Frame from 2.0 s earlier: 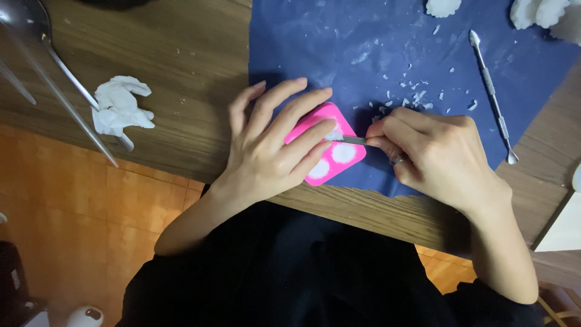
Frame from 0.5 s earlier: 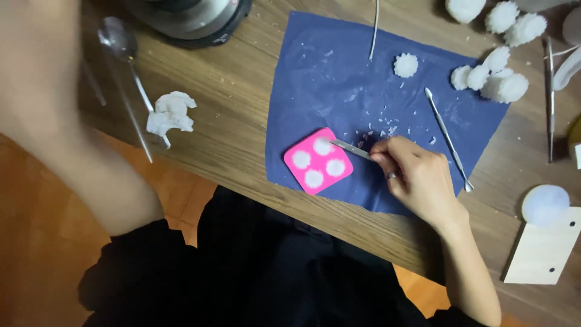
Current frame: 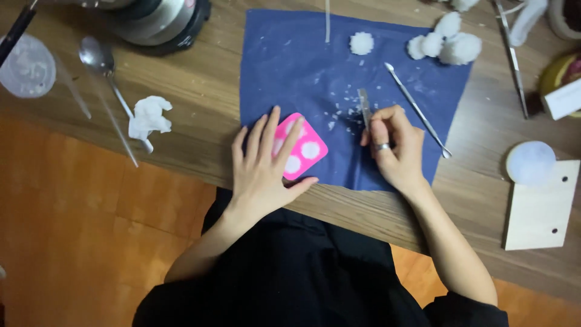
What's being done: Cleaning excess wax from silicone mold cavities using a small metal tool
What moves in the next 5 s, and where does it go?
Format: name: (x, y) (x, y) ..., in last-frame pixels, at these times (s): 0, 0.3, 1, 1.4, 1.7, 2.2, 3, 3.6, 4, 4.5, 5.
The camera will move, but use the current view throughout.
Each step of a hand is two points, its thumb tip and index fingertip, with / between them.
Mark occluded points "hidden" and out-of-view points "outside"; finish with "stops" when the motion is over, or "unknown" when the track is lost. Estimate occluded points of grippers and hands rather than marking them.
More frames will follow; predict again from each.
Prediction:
pink silicone mold: (293, 146) (290, 146) (289, 114) stops
small flat metal blade: (365, 109) (367, 112) (369, 101) (323, 99) (315, 97) (316, 99) (311, 102) (311, 103) (308, 104) stops
left hand: (315, 179)/(302, 121) (300, 171)/(293, 119) (293, 146)/(303, 86) (300, 137)/(281, 90) (297, 130)/(286, 95) (295, 132)/(284, 94) (295, 131)/(284, 94) stops
right hand: (375, 120)/(371, 126) (377, 121)/(373, 129) (377, 114)/(376, 125) (341, 105)/(342, 113) (333, 103)/(333, 110) (334, 106)/(336, 113) (330, 108)/(331, 115) (329, 111)/(330, 118) (326, 110)/(327, 117) stops

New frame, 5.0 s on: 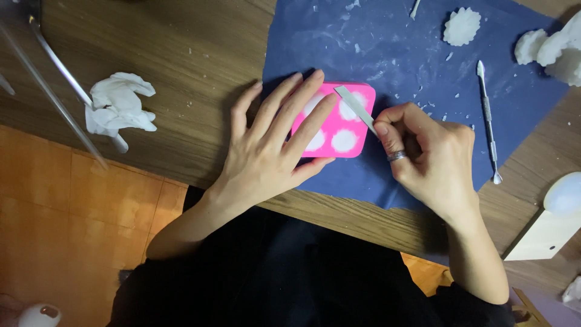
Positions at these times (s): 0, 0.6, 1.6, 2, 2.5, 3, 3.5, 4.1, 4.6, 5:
small flat metal blade: (355, 108) (353, 107) (356, 111) (357, 114) (356, 116) (355, 118) (357, 121) (353, 120) (356, 125) (374, 124)
right hand: (382, 125)/(382, 133) (377, 123)/(380, 131) (378, 125)/(380, 134) (382, 129)/(383, 136) (381, 129)/(381, 136) (379, 131)/(380, 137) (381, 133)/(381, 137) (378, 133)/(378, 139) (382, 136)/(382, 143) (398, 138)/(399, 142)

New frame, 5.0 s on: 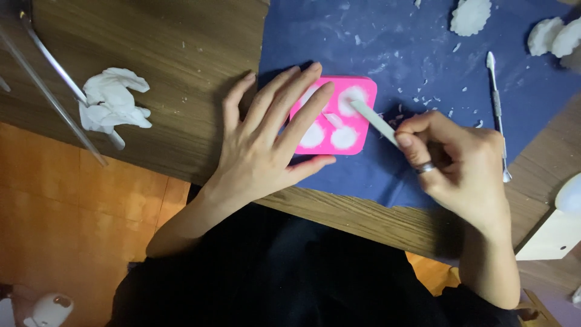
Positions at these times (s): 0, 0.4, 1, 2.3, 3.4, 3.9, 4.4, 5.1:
small flat metal blade: (375, 121) (390, 116) (364, 109) (371, 114) (365, 96) (365, 95) (363, 97) (363, 100)
left hand: (345, 153)/(328, 85) (335, 110)/(335, 121) (336, 104)/(325, 127) (126, 69)/(144, 88) (335, 161)/(344, 115) (337, 160)/(342, 111) stops
right hand: (401, 135)/(401, 140) (413, 137)/(411, 146) (392, 125)/(390, 134) (391, 138)/(389, 142) (391, 115)/(393, 127) (390, 114)/(391, 128) (387, 116)/(388, 130) (387, 119)/(389, 131)

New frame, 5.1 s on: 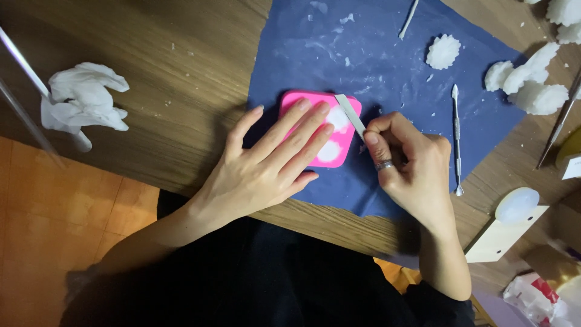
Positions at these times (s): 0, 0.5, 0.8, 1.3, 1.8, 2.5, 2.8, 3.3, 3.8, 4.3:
small flat metal blade: (350, 115) (347, 117) (349, 122) (343, 119) (344, 125) (343, 129) (340, 127) (338, 128) (338, 130) (333, 128)
left hand: (324, 167)/(331, 124) (326, 166)/(332, 122) (324, 163)/(328, 122) (319, 156)/(320, 125) (317, 152)/(317, 127) stops
right hand: (372, 135)/(373, 146) (368, 136)/(370, 147) (373, 140)/(371, 151) (366, 135)/(366, 148) (365, 142)/(366, 152) (364, 145)/(364, 155) (360, 143)/(362, 155) (358, 144)/(358, 154) stops

